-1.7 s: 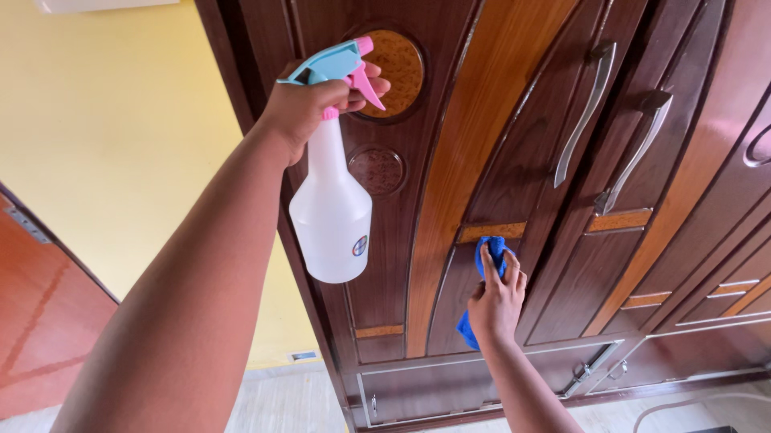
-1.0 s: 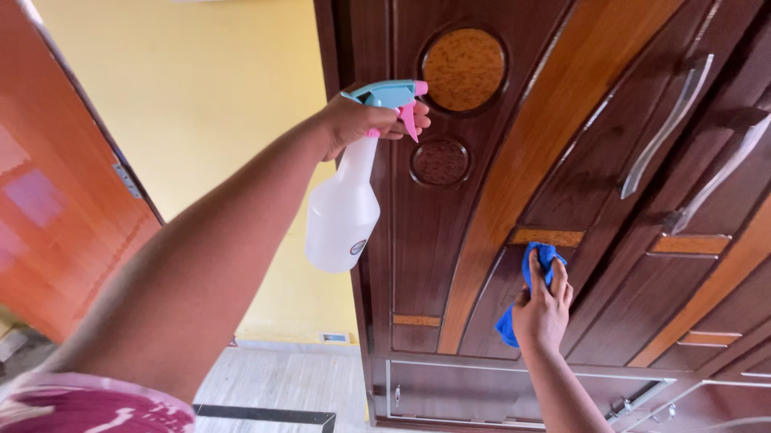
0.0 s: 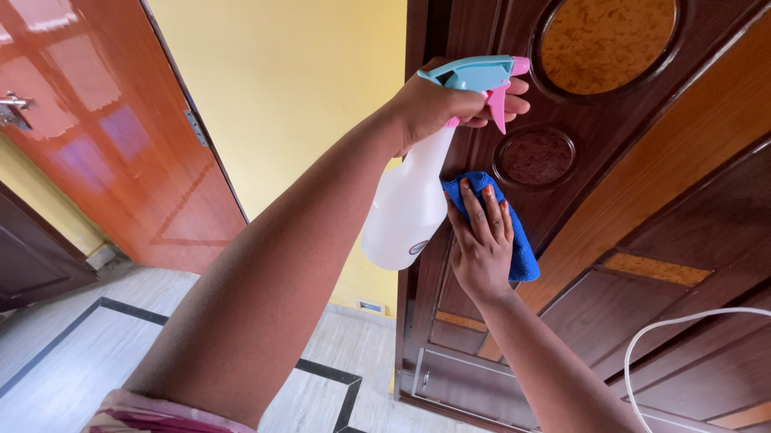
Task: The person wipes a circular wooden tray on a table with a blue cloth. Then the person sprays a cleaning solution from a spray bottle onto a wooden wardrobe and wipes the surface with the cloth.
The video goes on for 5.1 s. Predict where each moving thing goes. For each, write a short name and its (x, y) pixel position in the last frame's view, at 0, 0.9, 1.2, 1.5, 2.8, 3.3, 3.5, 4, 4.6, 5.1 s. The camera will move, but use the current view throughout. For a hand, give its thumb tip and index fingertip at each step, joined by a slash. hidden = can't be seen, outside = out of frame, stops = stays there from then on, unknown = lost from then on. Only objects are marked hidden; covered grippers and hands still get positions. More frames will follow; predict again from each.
white spray bottle with teal and pink trigger: (417, 179) (426, 179) (425, 179) (423, 179) (402, 238) (361, 295) (358, 303) (356, 315) (350, 317) (388, 262)
blue cloth: (501, 225) (507, 269) (502, 234) (475, 288) (539, 284) (535, 291) (492, 289) (525, 309) (501, 326) (543, 324)
left hand: (483, 106)/(521, 85) (484, 101)/(519, 79) (482, 100)/(518, 81) (484, 103)/(520, 82) (418, 173)/(429, 141) (367, 245)/(375, 215) (365, 255)/(370, 225) (361, 264)/(364, 236) (358, 266)/(362, 238) (423, 212)/(445, 179)
right hand: (466, 231)/(449, 199) (481, 274)/(460, 244) (471, 237)/(454, 211) (439, 293)/(416, 267) (538, 289)/(556, 259) (536, 292)/(558, 270) (492, 286)/(504, 265) (535, 309)/(544, 284) (507, 316)/(505, 300) (555, 326)/(560, 299)

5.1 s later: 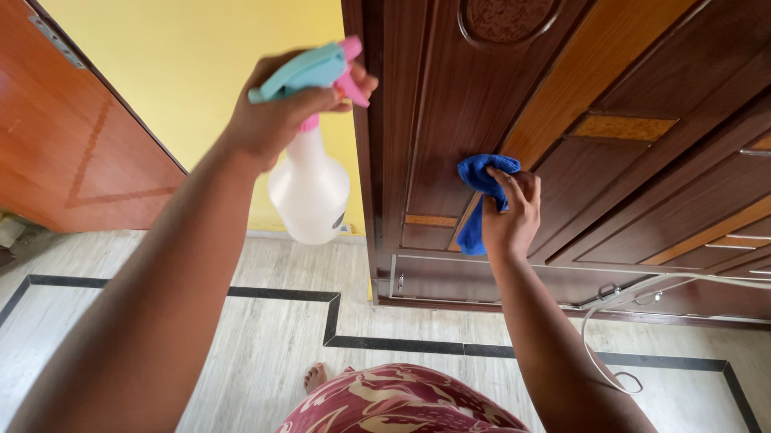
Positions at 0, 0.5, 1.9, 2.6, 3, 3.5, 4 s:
white spray bottle with teal and pink trigger: (307, 156) (363, 107) (374, 111) stops
blue cloth: (481, 196) (479, 207) (504, 230) (533, 231) (546, 221) (594, 203) (560, 228)
left hand: (331, 91)/(349, 49) outside outside outside outside stops
right hand: (492, 196)/(493, 169) (488, 207)/(491, 185) (515, 230)/(517, 204) (543, 231)/(547, 208) (554, 218)/(567, 196) (599, 199)/(636, 172) (563, 235)/(585, 198)

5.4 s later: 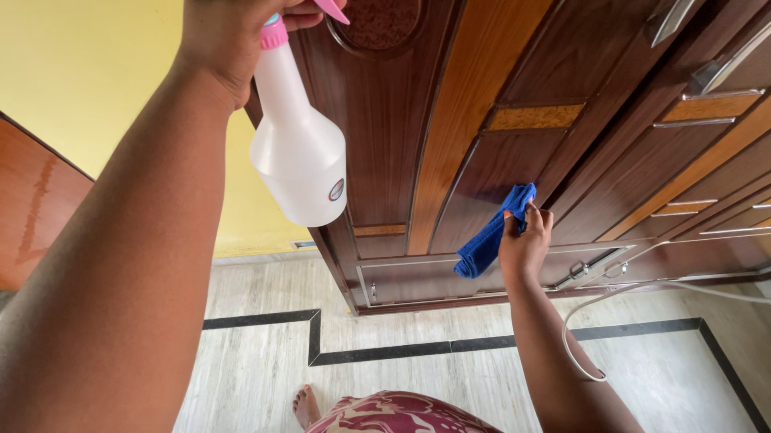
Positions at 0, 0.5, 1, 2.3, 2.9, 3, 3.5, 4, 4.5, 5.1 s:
white spray bottle with teal and pink trigger: (290, 120) (281, 119) (278, 122) (273, 124) (275, 118) (275, 119) (277, 117) (278, 123) (273, 119) (273, 119)
blue cloth: (495, 232) (444, 232) (419, 231) (384, 237) (385, 227) (384, 238) (380, 209) (377, 246) (382, 222) (389, 226)
left hand: outside/(322, 6) outside/(315, 6) outside/(311, 2) outside outside outside outside outside outside outside
right hand: (511, 213)/(528, 202) (453, 215)/(469, 198) (423, 220)/(441, 196) (357, 245)/(337, 232) (353, 234)/(339, 218) (361, 245)/(340, 228) (365, 217)/(351, 201) (379, 246)/(358, 233) (393, 229)/(370, 209) (403, 228)/(380, 209)

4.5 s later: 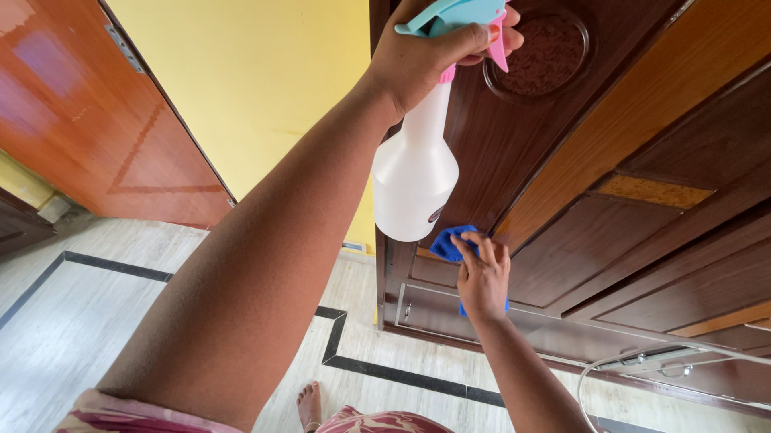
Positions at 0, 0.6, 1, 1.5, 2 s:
blue cloth: (461, 255) (467, 260) (475, 257) (467, 278) (467, 270)
right hand: (470, 265)/(454, 239) (479, 266)/(464, 242) (487, 265)/(477, 239) (480, 280)/(471, 256) (482, 282)/(471, 257)

